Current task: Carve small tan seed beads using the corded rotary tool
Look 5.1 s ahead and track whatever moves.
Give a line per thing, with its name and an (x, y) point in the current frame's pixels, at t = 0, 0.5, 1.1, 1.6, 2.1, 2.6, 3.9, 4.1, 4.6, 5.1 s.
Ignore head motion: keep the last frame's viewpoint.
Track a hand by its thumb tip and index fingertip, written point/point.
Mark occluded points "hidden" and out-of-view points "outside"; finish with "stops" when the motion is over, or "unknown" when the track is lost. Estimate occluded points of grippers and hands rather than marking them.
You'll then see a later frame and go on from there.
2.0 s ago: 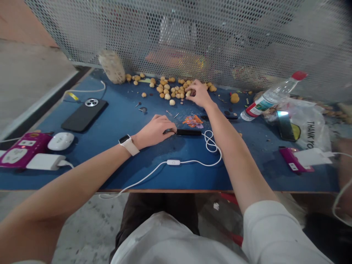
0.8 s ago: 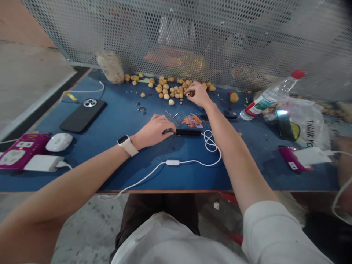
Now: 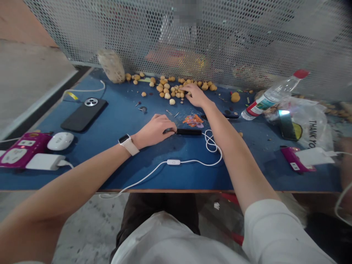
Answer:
black corded rotary tool: (188, 132) (188, 132) (188, 131) (188, 132) (189, 132) (186, 130) (180, 126) stops
tan seed bead: hidden hidden (188, 87) (189, 85) (189, 83) (186, 79) hidden hidden hidden hidden
right hand: (181, 96)/(177, 90) (180, 96)/(179, 94) (181, 90)/(181, 84) (179, 85)/(183, 79) (188, 81)/(188, 83) (183, 79)/(186, 77) (177, 127)/(183, 124) (176, 127)/(181, 122) (179, 128)/(178, 122) (175, 128)/(178, 125)

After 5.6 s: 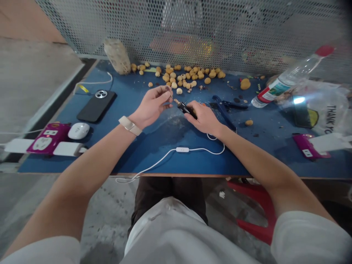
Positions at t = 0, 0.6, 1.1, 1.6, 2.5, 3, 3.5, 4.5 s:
black corded rotary tool: (188, 111) (188, 109) (189, 109) (188, 109) (187, 109) (188, 107) (181, 105) (198, 107)
small metal carving bit: (171, 92) (174, 97) (175, 96) (175, 96) (174, 98) (178, 93) (184, 93) (198, 92)
left hand: (175, 89)/(170, 95) (177, 87)/(171, 95) (178, 89)/(173, 96) (179, 88)/(174, 95) (179, 91)/(172, 90) (184, 98)/(179, 92) (181, 91)/(179, 98) (191, 108)/(192, 105)
right hand: (181, 114)/(183, 112) (184, 114)/(182, 109) (183, 114)/(183, 111) (184, 113)/(184, 110) (183, 115)/(183, 112) (185, 112)/(183, 108) (180, 118)/(182, 107) (184, 111)/(186, 95)

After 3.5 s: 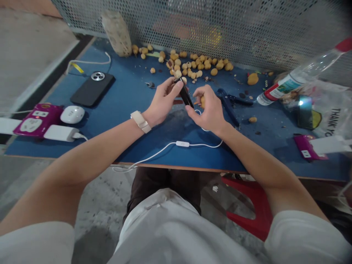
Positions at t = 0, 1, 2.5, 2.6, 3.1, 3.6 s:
black corded rotary tool: (185, 95) (203, 98) (191, 132) (190, 132) (202, 107) (201, 105)
tan seed bead: (203, 101) (197, 99) (181, 89) (179, 87) (183, 91) (184, 96)
small metal carving bit: (190, 82) (205, 82) (177, 129) (176, 128) (189, 96) (190, 99)
left hand: (187, 79)/(184, 87) (195, 99)/(197, 96) (185, 91)/(181, 85) (183, 90)/(180, 84) (187, 90)/(183, 85) (188, 90)/(184, 89)
right hand: (183, 109)/(186, 97) (188, 102)/(191, 84) (177, 147)/(185, 145) (178, 146)/(186, 145) (189, 110)/(193, 109) (190, 108)/(192, 105)

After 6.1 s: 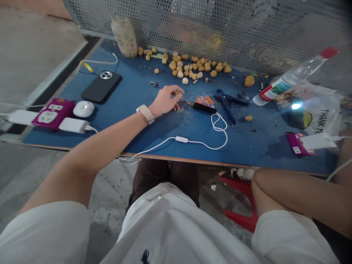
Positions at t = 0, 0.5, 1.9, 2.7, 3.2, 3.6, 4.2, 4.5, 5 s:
black corded rotary tool: (203, 108) (203, 108) (198, 102) (199, 102) (205, 99) (200, 102) stops
tan seed bead: (179, 95) (180, 94) (182, 96) (181, 94) (172, 85) (178, 91) (181, 95) stops
small metal carving bit: (184, 102) (184, 102) (187, 98) (187, 97) (195, 89) (189, 95) stops
left hand: (183, 96)/(184, 96) (184, 93)/(184, 90) (182, 94)/(187, 91) (181, 90)/(184, 89) (172, 80)/(176, 77) (178, 88)/(183, 85) (181, 93)/(186, 89) (180, 96)/(187, 90) (181, 97)/(187, 91)

